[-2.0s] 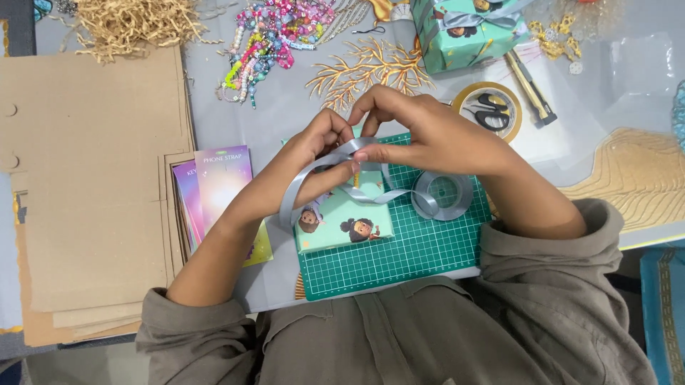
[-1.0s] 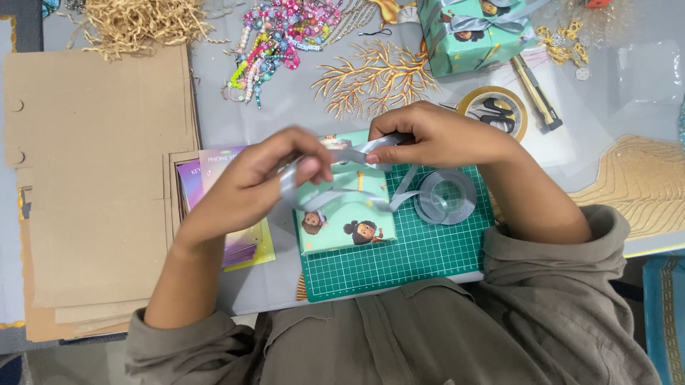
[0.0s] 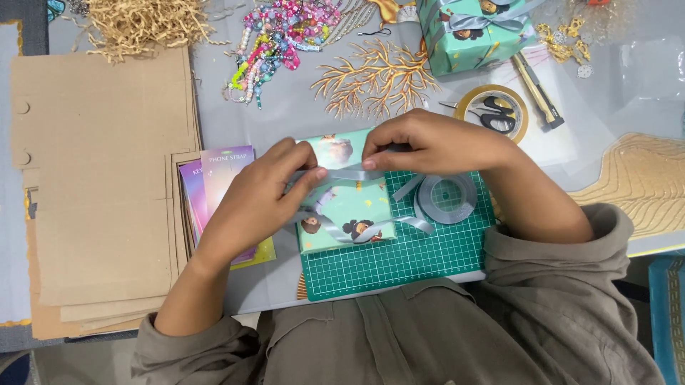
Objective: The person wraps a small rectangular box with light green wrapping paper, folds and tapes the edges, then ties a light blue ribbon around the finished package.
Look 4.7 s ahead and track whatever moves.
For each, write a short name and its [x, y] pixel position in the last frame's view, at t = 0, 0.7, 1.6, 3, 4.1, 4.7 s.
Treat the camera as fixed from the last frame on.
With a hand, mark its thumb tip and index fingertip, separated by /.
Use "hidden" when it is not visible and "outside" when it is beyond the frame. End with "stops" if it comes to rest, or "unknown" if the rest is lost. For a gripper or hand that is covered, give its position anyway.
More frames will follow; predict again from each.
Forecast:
left hand: [322, 171]/[307, 181] [297, 185]/[296, 198] [295, 185]/[294, 198] [297, 178]/[295, 188] [292, 188]/[297, 192] [280, 196]/[288, 203]
right hand: [368, 167]/[372, 173] [386, 166]/[392, 191] [400, 172]/[400, 184] [405, 160]/[400, 169] [398, 167]/[393, 173] [419, 145]/[416, 153]

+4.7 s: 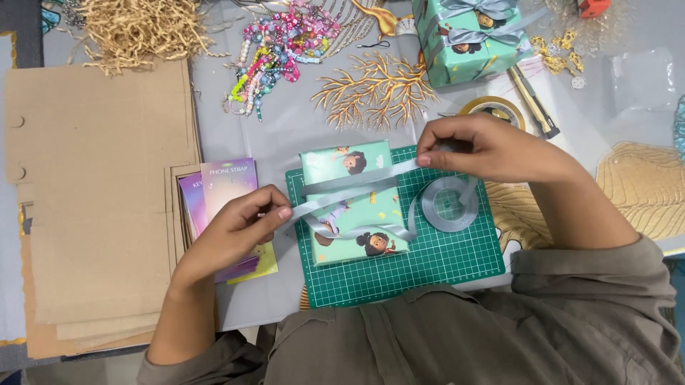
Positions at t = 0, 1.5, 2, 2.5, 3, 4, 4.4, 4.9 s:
light blue satin ribbon length: [342, 190] [332, 214] [332, 216] [341, 225] [332, 207] [348, 191] [349, 193] [348, 200]
left hand: [283, 210]/[291, 217] [289, 222]/[295, 221] [307, 230]/[314, 215] [317, 233]/[323, 226] [298, 218]/[286, 208] [300, 200]/[300, 195] [301, 201]/[308, 193] [305, 206]/[311, 201]
right hand: [422, 159]/[419, 166] [367, 194]/[356, 194] [360, 196]/[349, 189] [325, 185]/[326, 179] [316, 145]/[320, 164] [467, 172]/[436, 155] [444, 178]/[441, 186] [403, 182]/[405, 188]

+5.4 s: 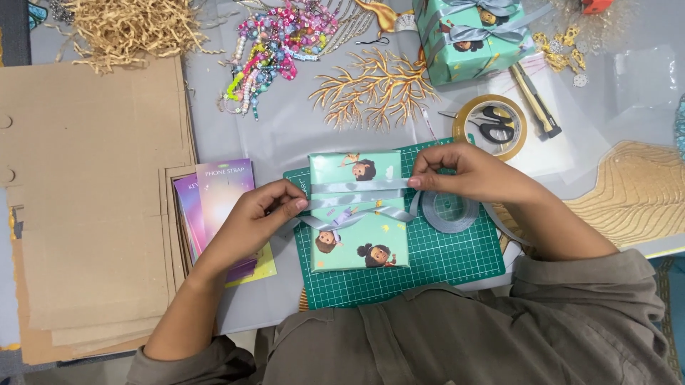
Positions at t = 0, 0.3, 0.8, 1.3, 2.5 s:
right hand: [410, 184]/[413, 191] [406, 191]/[409, 199] [409, 190]/[408, 198] [416, 201]/[412, 209] [398, 181]/[394, 172]

